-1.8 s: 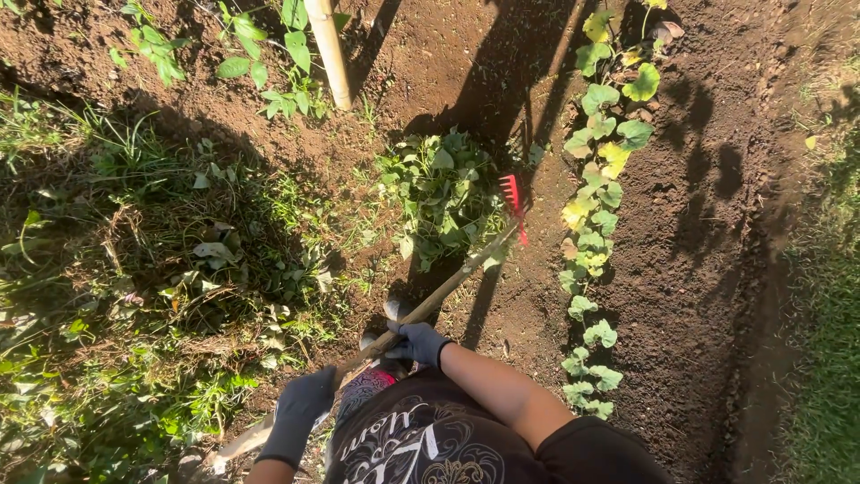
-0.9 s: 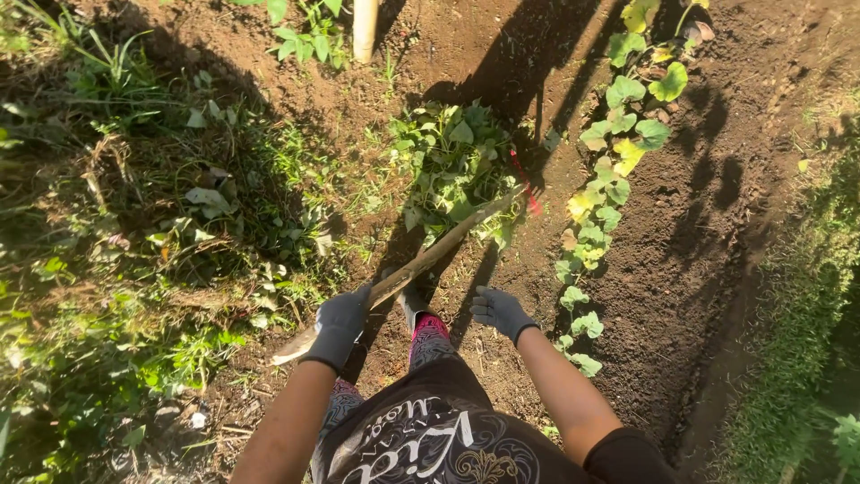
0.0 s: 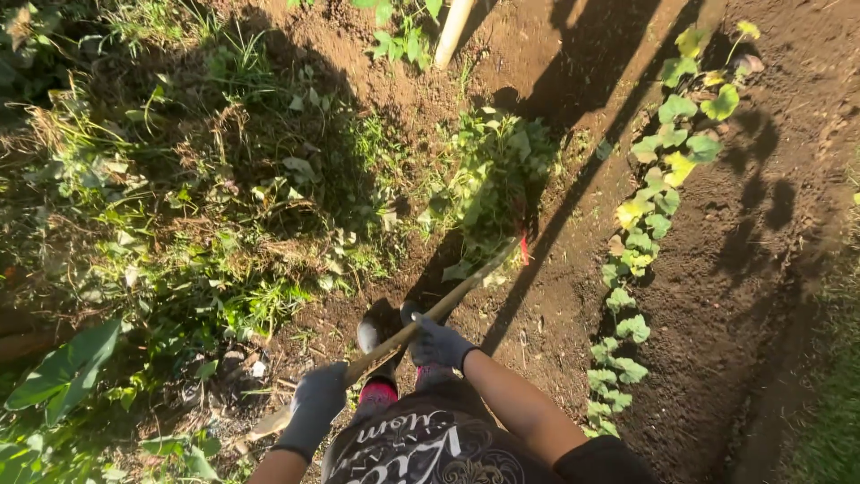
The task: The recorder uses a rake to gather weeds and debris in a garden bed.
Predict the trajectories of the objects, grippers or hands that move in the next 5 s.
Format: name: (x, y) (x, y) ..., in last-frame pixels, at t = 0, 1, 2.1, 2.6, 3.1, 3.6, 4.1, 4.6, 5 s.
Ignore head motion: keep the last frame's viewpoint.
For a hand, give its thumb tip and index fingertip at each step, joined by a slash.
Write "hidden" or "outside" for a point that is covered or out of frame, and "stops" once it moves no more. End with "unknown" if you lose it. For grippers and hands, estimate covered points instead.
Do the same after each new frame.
red rake with wooden handle: (417, 325) (456, 240) (299, 370) (371, 326) (305, 371) (206, 436) outside outside outside
small pile of leafy green weeds: (492, 181) (489, 172) (359, 239) (383, 238) (383, 252) (322, 259) (193, 296) outside outside
left hand: (337, 382)/(340, 381) (401, 298)/(397, 282) outside (301, 373)/(299, 356) (257, 419)/(257, 397) (139, 463)/(143, 463) outside outside outside
right hand: (421, 321)/(416, 334) (486, 259)/(480, 258) (317, 342)/(312, 345) (368, 311)/(373, 311) (391, 362)/(389, 362) (283, 366)/(283, 372) (117, 353)/(117, 355) outside outside

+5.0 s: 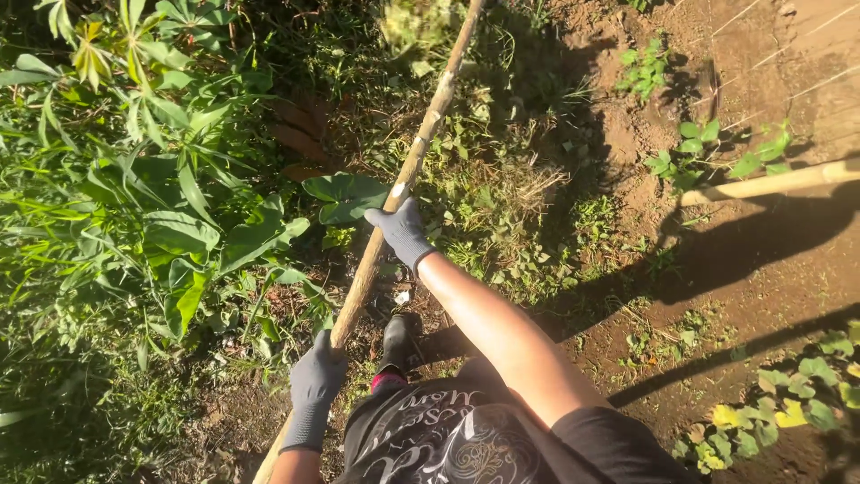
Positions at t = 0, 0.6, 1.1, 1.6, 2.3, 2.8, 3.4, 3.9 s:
red rake with wooden handle: (390, 212) (568, 311) (655, 363) (721, 344) (548, 284) (440, 296) (499, 325) (638, 343)
small pile of leafy green weeds: (427, 27) (517, 46) hidden hidden hidden hidden hidden hidden
left hand: (339, 351)/(328, 339) (452, 327)/(454, 310) (555, 331)/(551, 323) (674, 355)/(669, 338) (483, 288)/(481, 267) (320, 303)/(322, 286) (344, 362)/(351, 334) (572, 355)/(569, 342)
right hand: (368, 214)/(397, 203) (556, 292)/(554, 301) (674, 358)/(666, 363) (673, 468)/(654, 465) (604, 354)/(598, 355) (478, 285)/(463, 290) (508, 311)/(504, 312) (641, 393)/(632, 389)

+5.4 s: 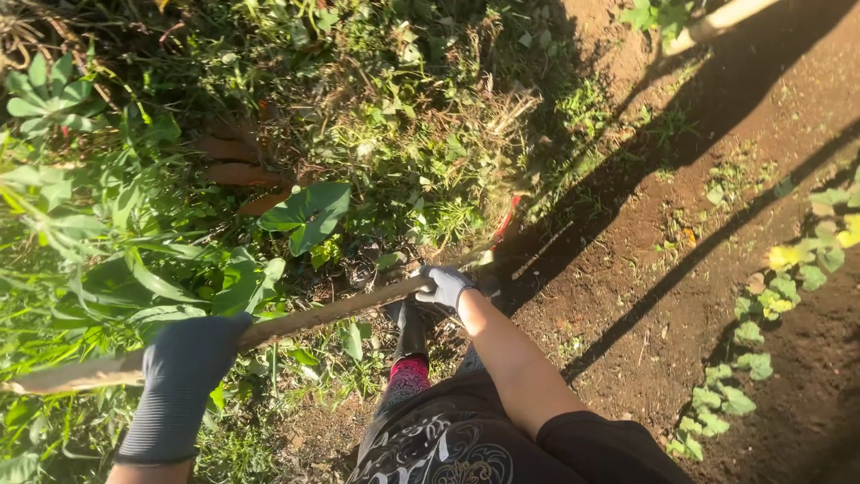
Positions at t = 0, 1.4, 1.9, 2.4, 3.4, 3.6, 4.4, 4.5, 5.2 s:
red rake with wooden handle: (347, 307) (395, 244) (547, 253) (626, 252) (842, 251) outside outside outside (841, 301)
right hand: (422, 267)/(418, 268) (368, 252)/(380, 249) (540, 242)/(543, 248) (625, 248)/(619, 243) (849, 285)/(786, 276) outside/(839, 350) outside outside (786, 339)/(747, 333)

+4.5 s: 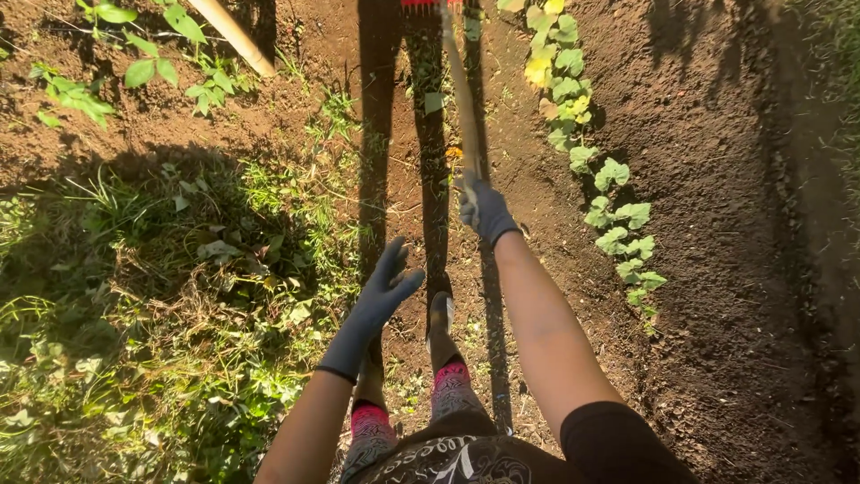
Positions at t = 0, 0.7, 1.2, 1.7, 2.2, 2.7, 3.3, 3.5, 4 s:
red rake with wooden handle: (462, 94) (420, 261) (360, 309) (274, 328) (343, 345) (364, 326) (202, 438) outside (177, 410)
left hand: (416, 274)/(391, 236) (361, 353)/(368, 319) (365, 347)/(366, 343) (221, 436)/(214, 431) outside (298, 408)/(294, 399) outside outside outside
right hand: (468, 173)/(458, 191) (419, 339)/(402, 356) (326, 401)/(306, 421) (383, 328)/(382, 343) (319, 382)/(325, 390) (359, 312)/(358, 317) (216, 424)/(218, 416) (148, 483)/outside (181, 406)/(199, 395)

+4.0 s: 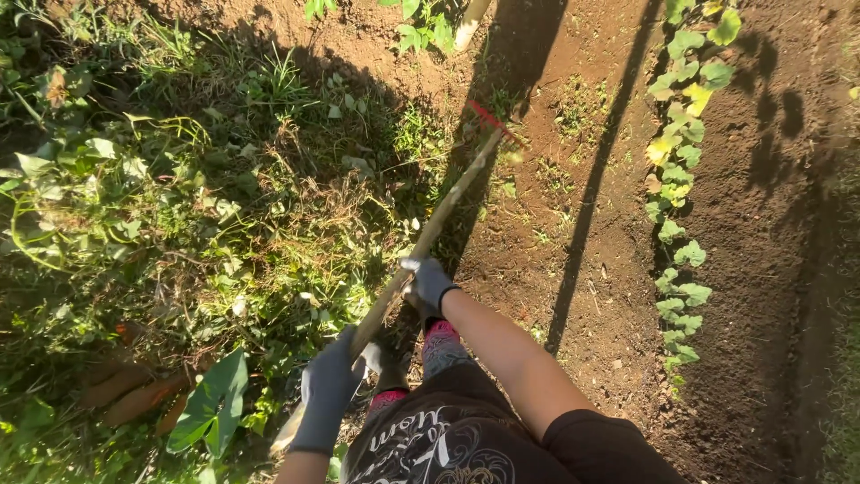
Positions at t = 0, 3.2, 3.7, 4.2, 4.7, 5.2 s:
red rake with wooden handle: (414, 258) (208, 386) (183, 325) (199, 338) (184, 357) (168, 370)
right hand: (400, 260)/(404, 260) (197, 458)/(196, 435) (214, 467)/(227, 456) (247, 233)/(262, 192) (199, 205)/(234, 179) (133, 154)/(175, 108)

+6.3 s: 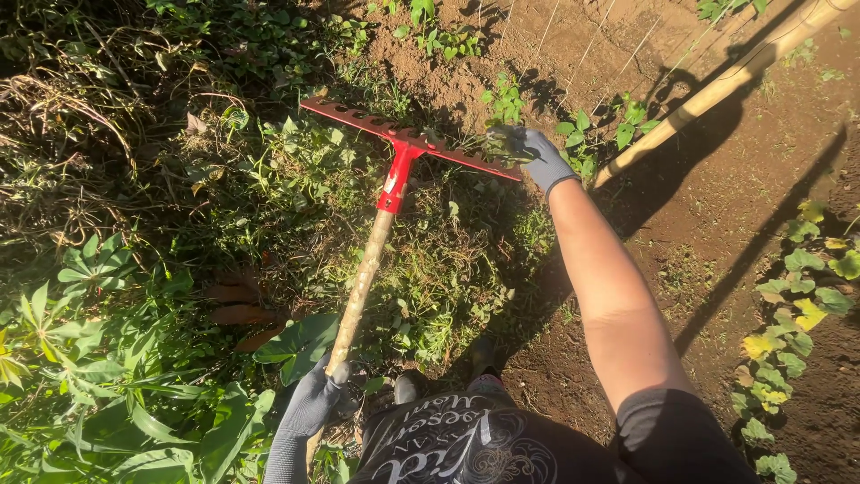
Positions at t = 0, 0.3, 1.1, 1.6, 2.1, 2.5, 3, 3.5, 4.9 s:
red rake with wooden handle: (367, 269) (363, 273) (370, 284) (385, 290) (407, 312) (406, 306) (370, 296) (492, 266) (828, 368)
left hand: (345, 367)/(339, 351) (345, 368)/(332, 350) (347, 380)/(345, 361) (359, 416)/(355, 389) (361, 412)/(358, 398) (357, 434)/(356, 428) (349, 382)/(346, 369) (458, 330)/(460, 314) (630, 302)/(619, 291)
right hand: (510, 128)/(510, 130) (537, 112)/(534, 126) (488, 132)/(483, 142) (478, 170)/(490, 163) (481, 160)/(476, 156) (475, 173)/(478, 168) (510, 218)/(507, 197) (474, 285)/(459, 276) outside

